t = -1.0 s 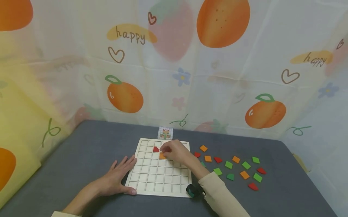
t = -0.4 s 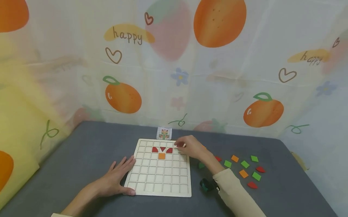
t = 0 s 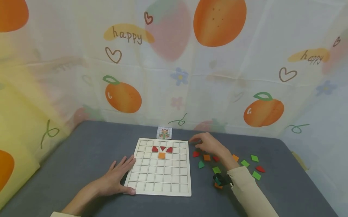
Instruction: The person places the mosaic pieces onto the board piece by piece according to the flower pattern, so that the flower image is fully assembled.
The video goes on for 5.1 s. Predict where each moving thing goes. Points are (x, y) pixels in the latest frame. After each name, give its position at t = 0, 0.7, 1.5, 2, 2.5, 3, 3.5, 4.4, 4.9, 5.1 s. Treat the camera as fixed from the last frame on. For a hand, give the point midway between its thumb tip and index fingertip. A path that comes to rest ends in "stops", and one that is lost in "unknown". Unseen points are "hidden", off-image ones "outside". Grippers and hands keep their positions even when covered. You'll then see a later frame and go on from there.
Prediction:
orange square tile: hidden (203, 148) (199, 148) (190, 149) (179, 151) (172, 154) (169, 155) stops
right hand: (189, 143) (198, 146) (195, 145) (185, 145) (174, 147) (167, 150) (164, 152) (165, 153) (165, 152) (169, 151)

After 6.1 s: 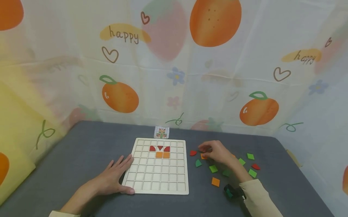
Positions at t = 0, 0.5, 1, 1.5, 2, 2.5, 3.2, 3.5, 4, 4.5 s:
orange square tile: (203, 156) (204, 156) (204, 156) (200, 154) (189, 152) (179, 151) (169, 149) (162, 151) (154, 153) (151, 155)
right hand: (196, 152) (200, 155) (199, 152) (196, 150) (184, 149) (174, 147) (163, 146) (156, 148) (148, 151) (147, 151)

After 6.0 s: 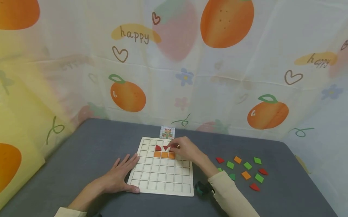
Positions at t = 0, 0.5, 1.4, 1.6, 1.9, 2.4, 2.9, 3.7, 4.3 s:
orange square tile: (238, 160) (238, 160) (238, 160) (238, 160) (238, 160) (238, 159) (238, 159) (232, 157) (213, 156)
right hand: (166, 149) (181, 151) (210, 167) (218, 164) (229, 159) (232, 159) (232, 158) (225, 153) (207, 152)

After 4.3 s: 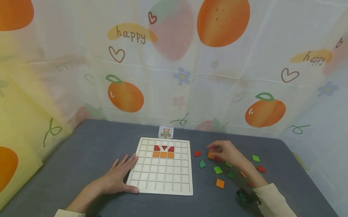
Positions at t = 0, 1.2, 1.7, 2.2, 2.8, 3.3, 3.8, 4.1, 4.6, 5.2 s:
orange square tile: (211, 155) (183, 156) (174, 157) (168, 158) (164, 160) stops
right hand: (206, 151) (177, 152) (169, 154) (163, 154) (159, 156) (157, 157) (157, 158) (157, 155) (159, 151) (180, 148)

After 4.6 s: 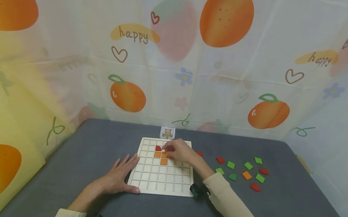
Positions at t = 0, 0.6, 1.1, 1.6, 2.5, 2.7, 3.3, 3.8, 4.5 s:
dark green quarter-circle tile: (204, 165) (204, 165) (204, 165) (204, 165) (204, 165) (204, 165) (206, 166) (208, 169) (197, 160)
right hand: (161, 152) (182, 149) (194, 152) (194, 153) (198, 154) (199, 157) (199, 165) (201, 167) (189, 157)

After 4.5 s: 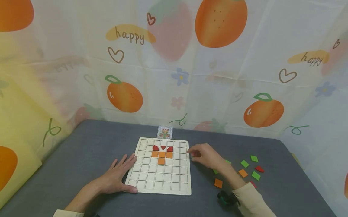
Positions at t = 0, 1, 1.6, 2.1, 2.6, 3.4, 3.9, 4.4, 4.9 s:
dark green quarter-circle tile: (194, 159) (173, 159) (168, 161) stops
right hand: (186, 156) (169, 156) (165, 158) (165, 158) (164, 159) (185, 158) (206, 162) (220, 172) (222, 173)

